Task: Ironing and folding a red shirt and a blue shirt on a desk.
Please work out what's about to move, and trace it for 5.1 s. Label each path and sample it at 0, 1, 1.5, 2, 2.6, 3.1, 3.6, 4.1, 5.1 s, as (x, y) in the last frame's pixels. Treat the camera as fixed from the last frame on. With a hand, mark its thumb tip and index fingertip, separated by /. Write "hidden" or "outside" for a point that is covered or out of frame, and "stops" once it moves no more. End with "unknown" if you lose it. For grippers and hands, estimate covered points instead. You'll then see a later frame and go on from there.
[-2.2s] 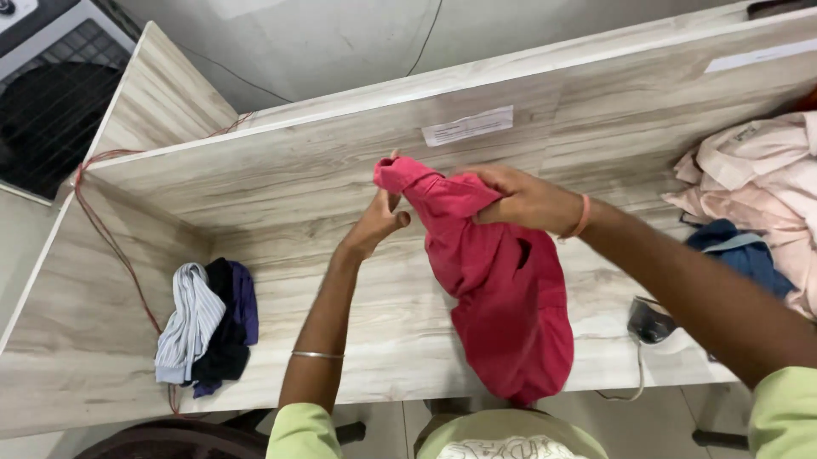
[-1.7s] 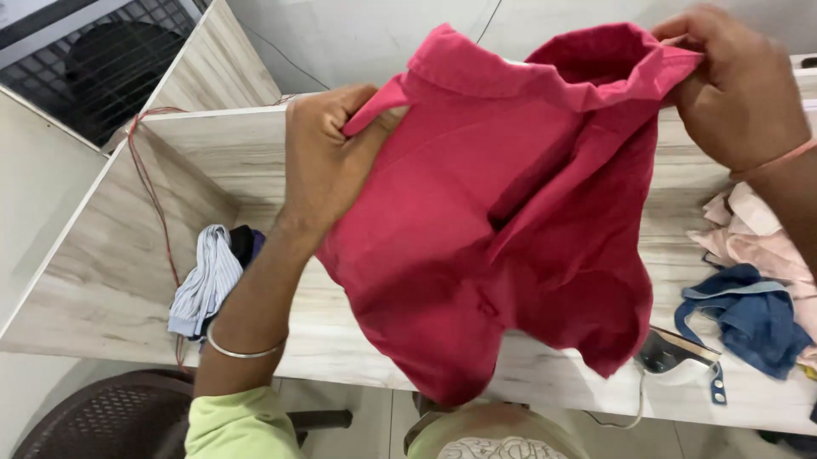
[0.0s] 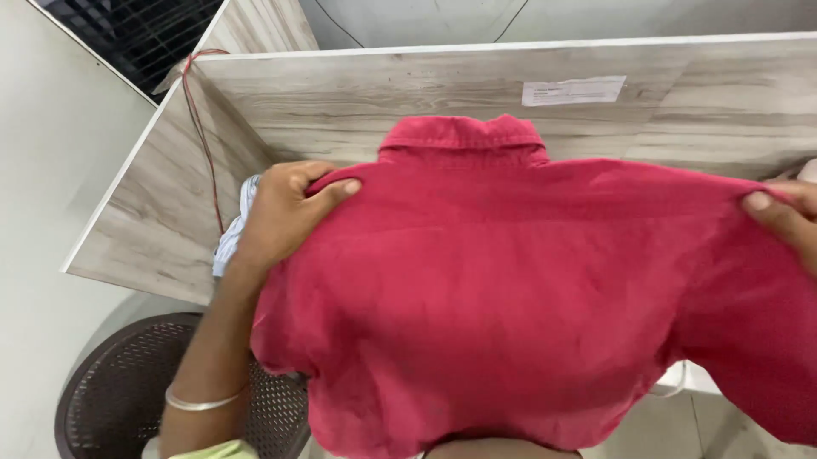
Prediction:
red short-sleeved shirt: (498, 293) (487, 283) stops
clothes iron with white handle: (709, 359) (709, 359) (709, 359) (709, 359) (709, 359) (709, 359) (709, 359) (709, 359) (603, 271)
left hand: (354, 190)/(346, 190) (428, 277)/(406, 257) (382, 252)/(358, 242) (391, 251)/(368, 228) (398, 265)/(378, 247) (451, 358)/(438, 341) (506, 342)/(478, 304) (501, 338)/(472, 302) (540, 282)/(538, 238)
right hand: (728, 198)/(705, 202) (532, 267)/(546, 241) (534, 265)/(545, 238) (511, 293)/(537, 272) (510, 294)/(537, 264) (541, 301)/(549, 273) (565, 328)/(570, 300) (686, 389)/(707, 395) (620, 252)/(619, 257)

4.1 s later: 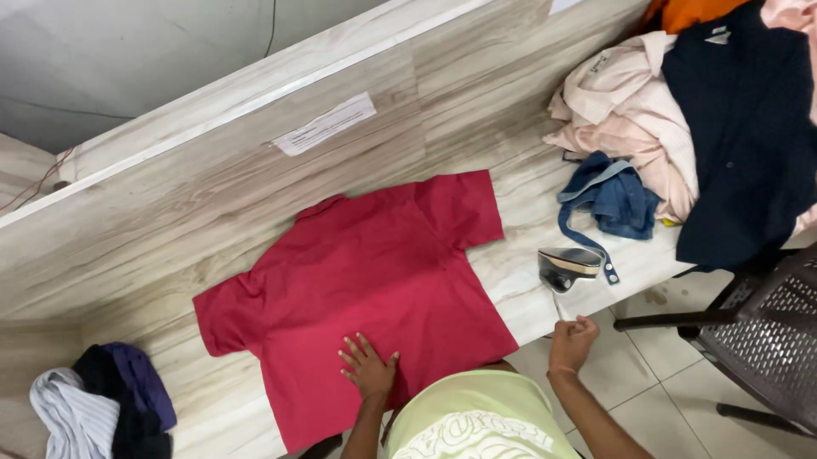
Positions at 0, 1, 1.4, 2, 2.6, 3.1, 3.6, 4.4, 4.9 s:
clothes iron with white handle: (567, 268) (456, 242) (440, 237) (487, 211) (458, 218) (382, 235) (368, 235) (432, 316) (470, 295)
left hand: (399, 352)/(357, 334) (406, 283)/(384, 243) (414, 268)/(384, 215) (412, 263)/(378, 213) (413, 267)/(383, 218) (418, 344)/(400, 280) (419, 352)/(402, 285) (371, 277)/(362, 240) (402, 268)/(389, 226)
right hand: (558, 319)/(575, 314) (451, 232)/(455, 234) (428, 210)/(440, 208) (475, 180)/(492, 181) (437, 203)/(449, 197) (355, 233)/(360, 226) (338, 232)/(346, 224) (414, 309)/(426, 291) (454, 277)/(472, 267)

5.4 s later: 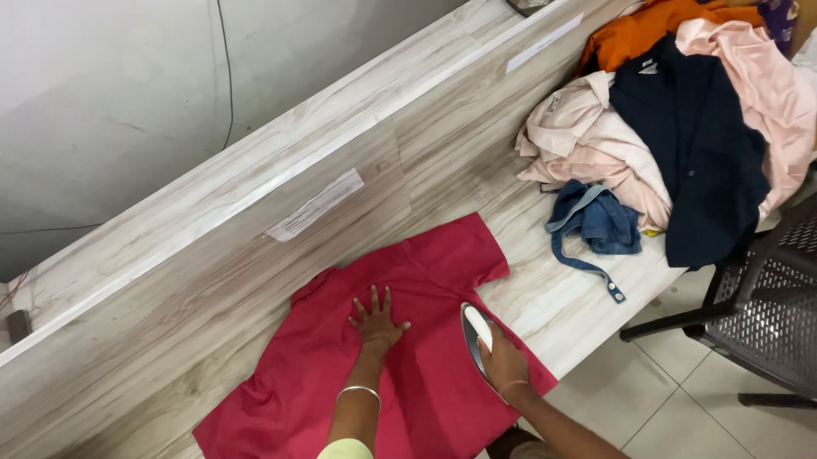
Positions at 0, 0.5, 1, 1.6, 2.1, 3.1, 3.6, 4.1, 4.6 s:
clothes iron with white handle: (486, 347) (509, 365) (518, 368) (447, 393) (348, 408) (322, 346) (290, 365) (267, 401) (255, 413)
left hand: (410, 324)/(387, 286) (409, 322)/(394, 289) (473, 350)/(455, 313) (431, 435)/(396, 410) outside/(371, 452) (311, 449)/(259, 415) (310, 446)/(259, 411) (297, 443)/(234, 441) outside/(235, 454)
right hand: (480, 341)/(488, 323) (508, 367)/(510, 345) (511, 375)/(511, 357) (436, 389)/(439, 372) (333, 403)/(338, 385) (308, 333)/(323, 319) (277, 366)/(282, 345) (258, 408)/(256, 388) (244, 418)/(243, 401)

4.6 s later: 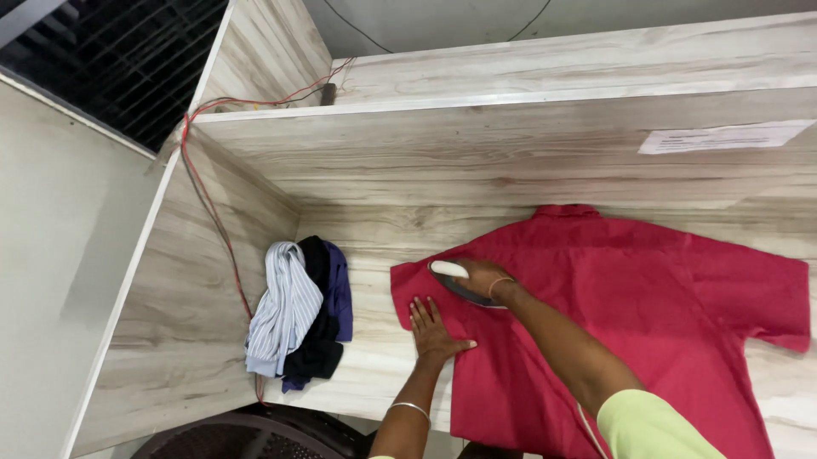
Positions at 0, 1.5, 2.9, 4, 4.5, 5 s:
red short-sleeved shirt: (594, 331) (583, 331) (583, 325) (575, 331) (575, 331) (602, 325)
clothes iron with white handle: (465, 280) (653, 420) outside (524, 390) outside (680, 452)
left hand: (477, 346)/(426, 298) (545, 338)/(537, 297) (581, 319)/(577, 278) (486, 453)/(471, 397) (495, 447)/(484, 394) (611, 380)/(630, 345)
right hand: (457, 278)/(458, 264) (649, 414)/(660, 411) (630, 458)/outside (515, 381)/(529, 382) (587, 451)/(597, 446) (674, 438)/(685, 437)

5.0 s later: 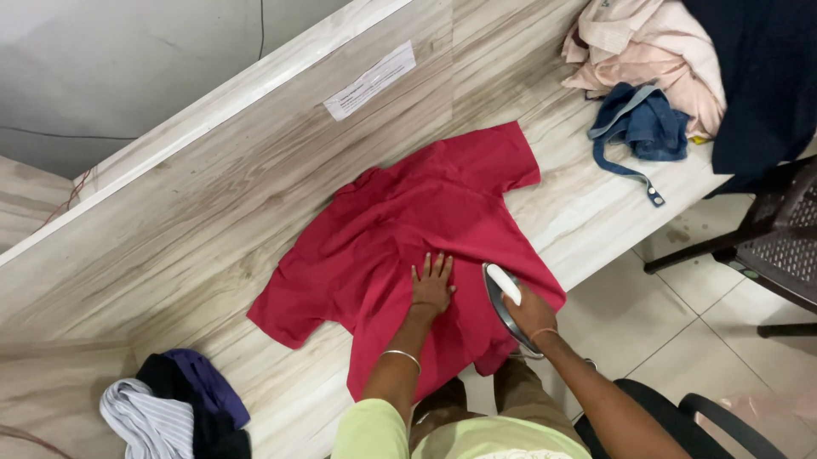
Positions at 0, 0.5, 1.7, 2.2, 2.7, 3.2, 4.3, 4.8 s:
red short-sleeved shirt: (421, 255) (427, 240) (438, 256) (438, 256) (438, 256) (422, 260) (380, 282) (376, 282)
clothes iron with white handle: (512, 303) (496, 289) (502, 272) (497, 283) (532, 234) (486, 266) (394, 355) (327, 319)
left hand: (454, 288)/(449, 255) (435, 233)/(422, 211) (492, 365)/(467, 328) (488, 366)/(464, 331) (494, 370)/(469, 331) (500, 344)/(481, 319) (357, 378)/(354, 368) (404, 414)/(404, 381)
right hand: (501, 297)/(511, 290) (492, 286)/(499, 278) (500, 274)/(505, 262) (494, 288)/(501, 279) (520, 230)/(530, 225) (481, 263)/(485, 249) (386, 358)/(394, 342) (317, 321)/(328, 307)

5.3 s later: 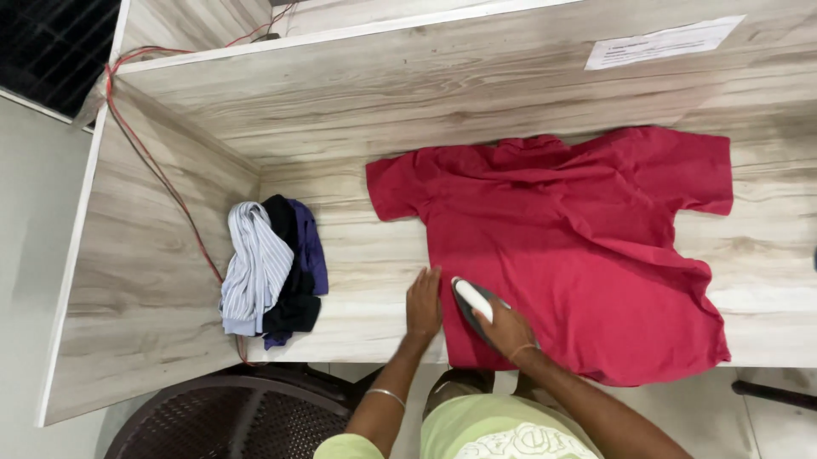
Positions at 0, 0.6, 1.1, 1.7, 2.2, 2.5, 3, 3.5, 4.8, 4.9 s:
red short-sleeved shirt: (555, 249) (555, 249) (555, 249) (571, 262) (546, 261) stops
clothes iron with white handle: (485, 314) (494, 319) (585, 337) (684, 245) (653, 233) (668, 213) (664, 200) (671, 256) (550, 215) (557, 213)
left hand: (437, 295)/(439, 268) (445, 264)/(449, 236) (509, 288)/(508, 256) (592, 385)/(599, 349) (621, 316)/(593, 266) (620, 319)/(591, 268) (622, 317)/(592, 268) (628, 318)/(597, 268) (551, 314)/(513, 251) (549, 314)/(512, 250)
right hand: (476, 310)/(486, 301) (485, 322)/(492, 307) (586, 321)/(592, 323) (677, 232)/(684, 233) (653, 218)/(660, 221) (665, 202)/(672, 203) (661, 185)/(667, 189) (665, 240)/(671, 240) (543, 208)/(552, 199) (550, 206)/(559, 197)

